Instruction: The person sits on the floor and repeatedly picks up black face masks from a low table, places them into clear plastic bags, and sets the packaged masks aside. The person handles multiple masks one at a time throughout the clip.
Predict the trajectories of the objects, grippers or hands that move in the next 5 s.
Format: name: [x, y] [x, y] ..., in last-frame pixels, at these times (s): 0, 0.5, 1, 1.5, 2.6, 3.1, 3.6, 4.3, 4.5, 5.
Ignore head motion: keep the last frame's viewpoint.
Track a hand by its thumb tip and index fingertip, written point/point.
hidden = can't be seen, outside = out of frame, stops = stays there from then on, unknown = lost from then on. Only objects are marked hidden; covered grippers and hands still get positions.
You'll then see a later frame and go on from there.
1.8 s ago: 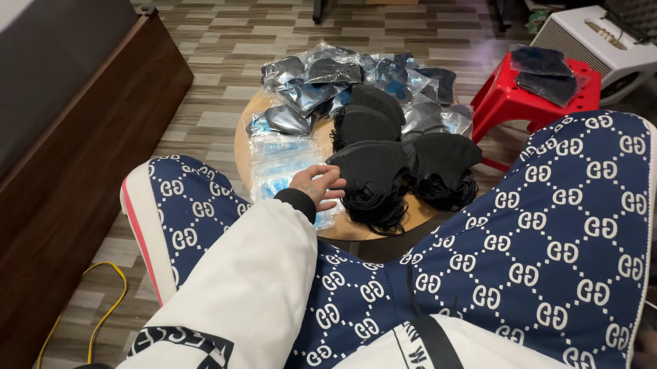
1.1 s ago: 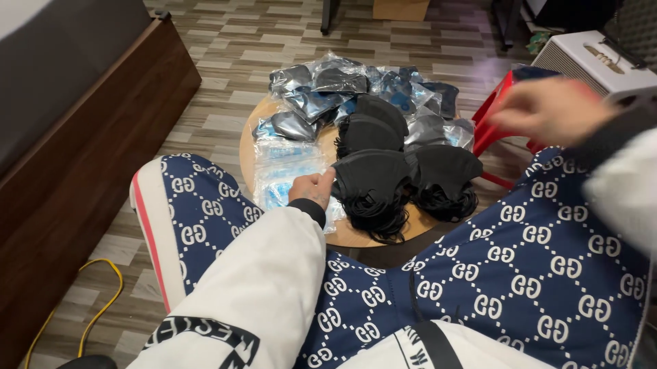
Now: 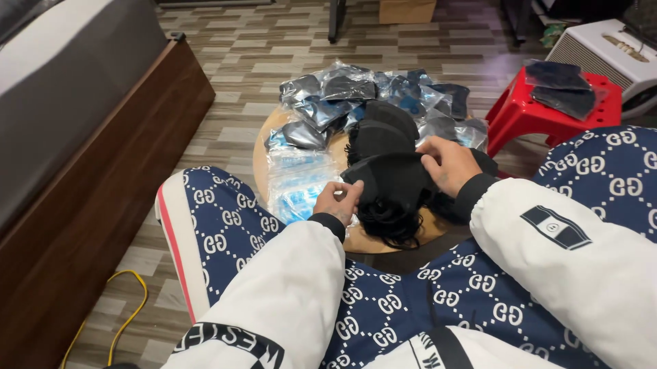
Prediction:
stack of black face masks: [392, 178] [372, 196] [357, 201] [358, 199] [377, 203] [383, 203] [386, 201] [354, 200] stops
black face mask: hidden [384, 170] [384, 170] [384, 170] [381, 197] [383, 203] [385, 201] hidden hidden hidden
left hand: [365, 186]/[353, 196] [376, 192]/[365, 196] [349, 195]/[342, 194] [349, 195]/[345, 196] [373, 177]/[372, 195] [366, 175]/[363, 187] [354, 164]/[369, 165] [342, 190]/[334, 198] [339, 190]/[331, 200] [334, 191]/[328, 199]
right hand: [423, 160]/[420, 154] [402, 190]/[395, 186] [399, 194]/[396, 184] [390, 192]/[393, 183] [404, 197]/[407, 193] [401, 190]/[399, 189] [400, 190]/[394, 194] [392, 191]/[390, 184] [388, 198]/[385, 190] [401, 180]/[399, 168]

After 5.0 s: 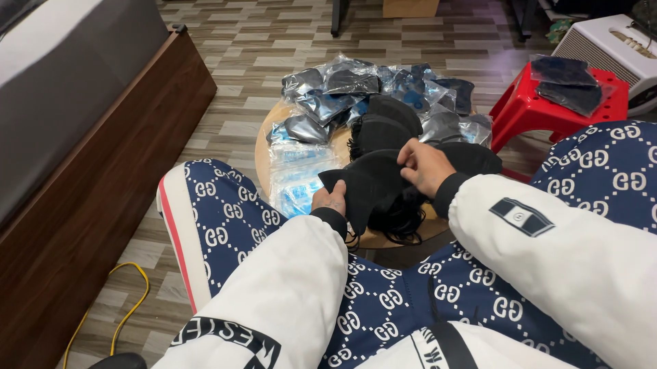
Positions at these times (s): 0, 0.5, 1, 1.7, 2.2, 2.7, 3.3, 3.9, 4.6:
stack of black face masks: [353, 192] [352, 190] [378, 199] [385, 193] [386, 196] [358, 196] [354, 192] [353, 194] [368, 197]
black face mask: [384, 168] [401, 185] [381, 194] [385, 193] hidden hidden hidden hidden hidden
black face mask: hidden hidden hidden hidden hidden [384, 165] [384, 165] [385, 170] [376, 197]
left hand: [334, 183]/[328, 192] [347, 177]/[337, 187] [370, 181]/[368, 190] [348, 155]/[365, 150] [381, 167]/[375, 178] [345, 185]/[336, 193] [341, 183]/[328, 192] [340, 184]/[329, 192] [358, 180]/[356, 190]
right hand: [402, 173]/[400, 161] [423, 170]/[419, 162] [407, 187]/[409, 185] [403, 180]/[398, 182] [401, 179]/[396, 183] [398, 194]/[395, 184] [393, 204]/[391, 187] [402, 179]/[407, 173] [400, 189]/[400, 181]

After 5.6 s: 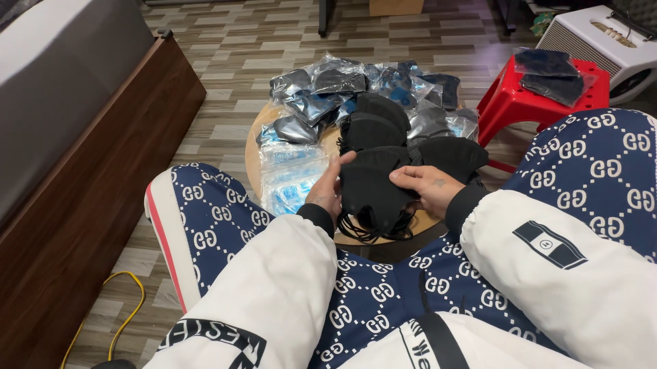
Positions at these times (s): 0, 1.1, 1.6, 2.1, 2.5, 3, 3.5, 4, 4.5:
stack of black face masks: [374, 191] [346, 191] [344, 190] [344, 190] [334, 187] [357, 191] [368, 191] [372, 188] [372, 183]
black face mask: hidden [373, 161] [373, 161] [374, 165] [398, 157] [367, 189] [368, 191] hidden hidden
left hand: [339, 154]/[354, 151] [328, 181]/[323, 189] [326, 179]/[318, 187] [325, 180]/[319, 187] [317, 177]/[312, 186] [331, 174]/[338, 180] [352, 160]/[350, 175] [345, 151]/[357, 148] [341, 147]/[356, 155]
right hand: [391, 176]/[385, 180] [385, 185]/[382, 173] [387, 196]/[385, 184] [392, 180]/[396, 176] [423, 149]/[421, 140] [393, 177]/[389, 169] [396, 182]/[394, 183] [390, 173]/[387, 179] [384, 167]/[382, 175]

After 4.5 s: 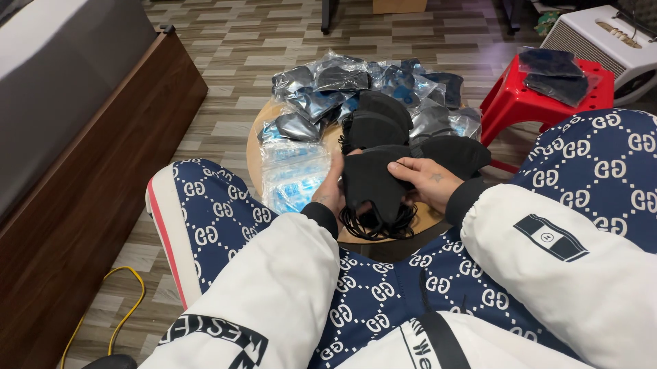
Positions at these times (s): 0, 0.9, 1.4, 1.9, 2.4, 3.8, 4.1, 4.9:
stack of black face masks: [375, 182] [345, 185] [341, 183] [358, 188] [369, 187] [363, 190] [346, 185] [345, 185]
black face mask: hidden [375, 158] [392, 165] [368, 185] [369, 187] hidden hidden hidden
black face mask: hidden hidden hidden hidden hidden [374, 158] [374, 158] [387, 167]
left hand: [344, 146]/[359, 154] [330, 178]/[320, 186] [323, 179]/[316, 185] [337, 171]/[336, 174] [345, 153]/[346, 177] [352, 175]/[345, 185] [331, 176]/[323, 183] [331, 176]/[321, 183]
right hand: [387, 166]/[385, 174] [381, 183]/[382, 173] [415, 153]/[412, 141] [398, 174]/[394, 169] [399, 177]/[397, 173] [388, 168]/[391, 172] [382, 179]/[382, 173] [408, 159]/[406, 144]

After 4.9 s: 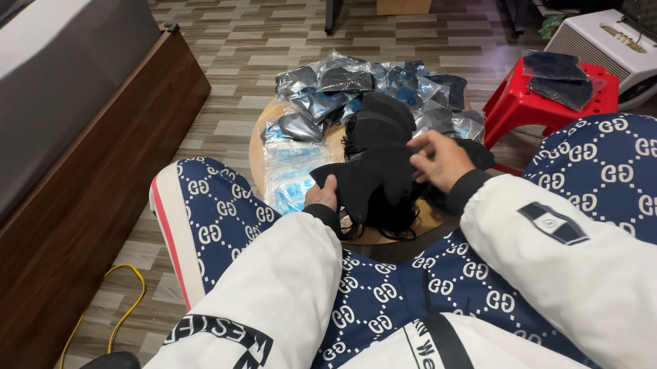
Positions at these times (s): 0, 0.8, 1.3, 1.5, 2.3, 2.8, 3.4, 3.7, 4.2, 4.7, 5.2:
stack of black face masks: [349, 186] [371, 187] [376, 190] [380, 191] [380, 189] [352, 187] [344, 183] [336, 179] [372, 187] [379, 187] [381, 182]
black face mask: [391, 168] [376, 185] [376, 190] hidden hidden hidden hidden hidden hidden hidden hidden
black face mask: hidden hidden hidden hidden hidden [381, 158] [384, 168] [404, 163] [378, 184] [379, 187] hidden
left hand: [335, 176]/[325, 182] [354, 167]/[356, 175] [363, 163]/[356, 178] [365, 153]/[372, 157] [386, 170]/[373, 178] [337, 177]/[326, 184] [323, 176]/[318, 182] [317, 172]/[312, 179] [360, 174]/[352, 174] [363, 151]/[360, 176] [349, 150]/[356, 143]
right hand: [413, 160]/[410, 145] [404, 179]/[403, 168] [399, 175]/[398, 185] [398, 176]/[395, 181] [393, 170]/[393, 179] [388, 184]/[387, 177] [397, 164]/[398, 153] [431, 150]/[428, 143] [400, 175]/[403, 172] [402, 174]/[407, 170] [398, 166]/[392, 174]

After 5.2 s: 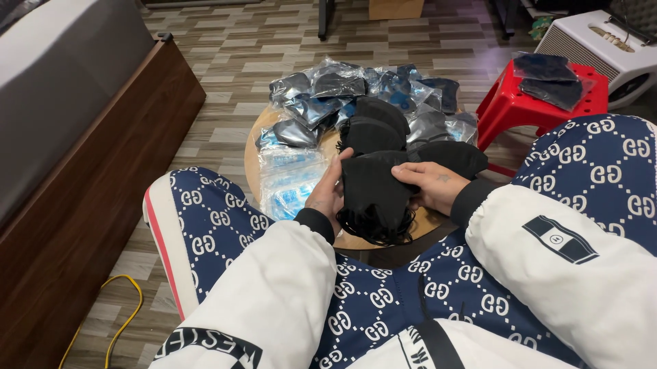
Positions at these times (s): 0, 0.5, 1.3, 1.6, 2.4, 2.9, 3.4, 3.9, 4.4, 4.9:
stack of black face masks: [375, 187] [379, 187] [349, 192] [348, 194] [348, 194] [340, 189] [364, 194] [370, 194] [372, 187] [367, 193]
black face mask: hidden hidden [374, 164] [374, 164] [382, 166] [388, 181] [371, 188] [370, 194] [372, 187] [367, 193]
left hand: [341, 156]/[349, 148] [354, 159]/[365, 160] [341, 182]/[330, 192] [343, 183]/[329, 193] [336, 185]/[325, 193] [328, 180]/[318, 189] [354, 179]/[351, 183] [351, 170]/[350, 184] [336, 157]/[353, 151] [353, 183]/[343, 193]
right hand: [391, 170]/[386, 178] [388, 169]/[384, 179] [385, 192]/[384, 184] [382, 194]/[381, 182] [403, 162]/[403, 153] [411, 157]/[405, 154] [390, 181]/[394, 176] [388, 177]/[390, 173] [389, 173]/[383, 185] [386, 176]/[387, 183]

